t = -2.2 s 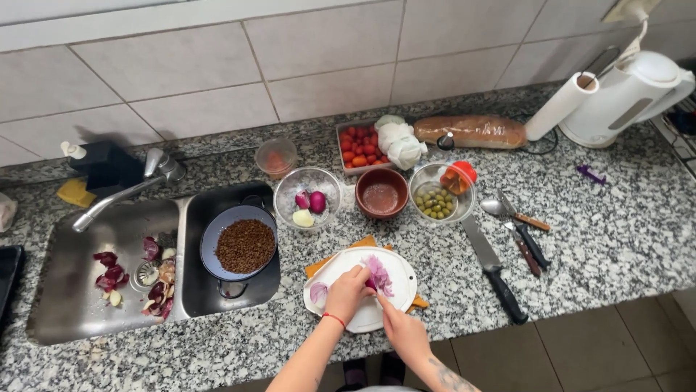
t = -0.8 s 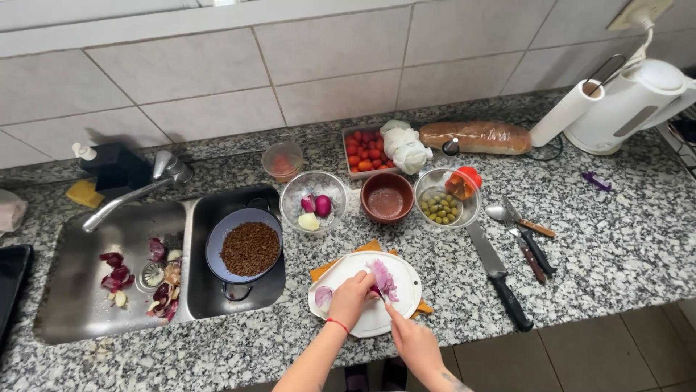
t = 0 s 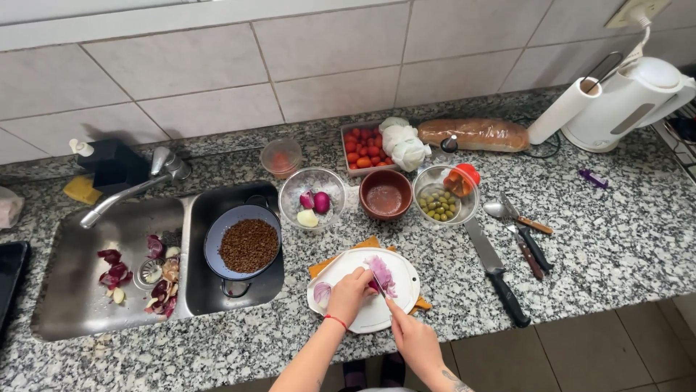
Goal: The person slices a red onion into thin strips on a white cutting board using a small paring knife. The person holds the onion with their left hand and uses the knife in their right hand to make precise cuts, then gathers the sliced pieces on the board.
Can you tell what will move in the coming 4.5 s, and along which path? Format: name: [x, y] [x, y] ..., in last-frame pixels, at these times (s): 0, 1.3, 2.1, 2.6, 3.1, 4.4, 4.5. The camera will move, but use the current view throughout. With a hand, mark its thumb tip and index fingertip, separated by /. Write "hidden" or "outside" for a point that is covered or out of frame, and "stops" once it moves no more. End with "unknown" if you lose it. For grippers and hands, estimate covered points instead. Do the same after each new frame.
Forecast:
right hand: [394, 321]/[388, 299] [392, 319]/[388, 299] [383, 311]/[379, 291] [386, 316]/[383, 294] [381, 309]/[379, 290] [387, 320]/[382, 299] [385, 317]/[380, 298]

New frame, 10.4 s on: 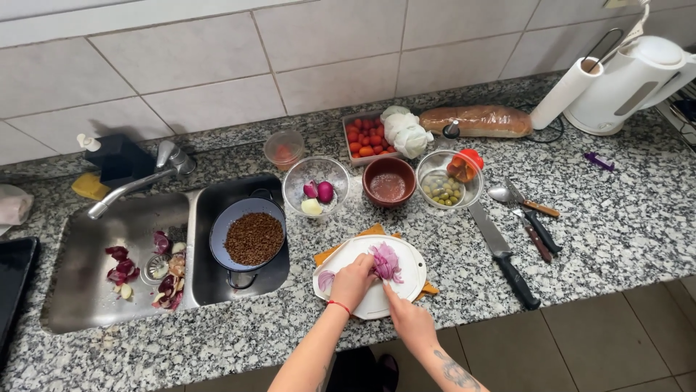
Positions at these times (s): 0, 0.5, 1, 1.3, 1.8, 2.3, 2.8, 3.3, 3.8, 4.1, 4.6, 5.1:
small paring knife: [384, 280] [387, 286] [387, 286] [390, 292] [394, 298] [394, 297] [400, 301] [400, 304] [400, 306] [398, 303] [400, 300] [392, 295]
left hand: [376, 276]/[369, 267] [377, 275]/[372, 265] [379, 276]/[375, 264] [378, 274]/[376, 264] [370, 278]/[369, 262] [378, 273]/[382, 271] [373, 281]/[372, 259] [369, 278]/[376, 264] [372, 280]/[377, 268] [363, 270]/[377, 270] [375, 281]/[367, 272] [374, 276]/[359, 271]
right hand: [391, 306]/[386, 284] [394, 310]/[389, 289] [394, 310]/[389, 289] [399, 315]/[393, 296] [405, 317]/[396, 301] [404, 315]/[396, 299] [411, 320]/[403, 305] [414, 325]/[405, 312] [414, 329]/[404, 314] [410, 322]/[403, 309] [411, 323]/[404, 305] [402, 317]/[396, 299]

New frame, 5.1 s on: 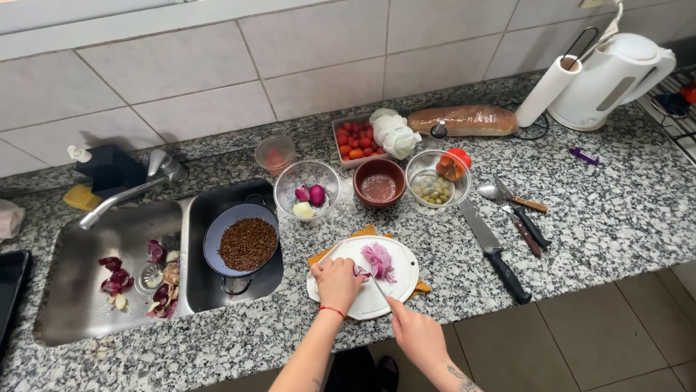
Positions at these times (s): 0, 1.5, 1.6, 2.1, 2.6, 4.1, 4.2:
small paring knife: [385, 295] [373, 282] [376, 286] [371, 277] [374, 282] stops
left hand: [367, 277]/[352, 272] [358, 268]/[361, 271] stops
right hand: [395, 317]/[389, 299] [390, 310]/[376, 286] [388, 313]/[381, 291] [377, 299]/[373, 279] [382, 308]/[378, 286] stops

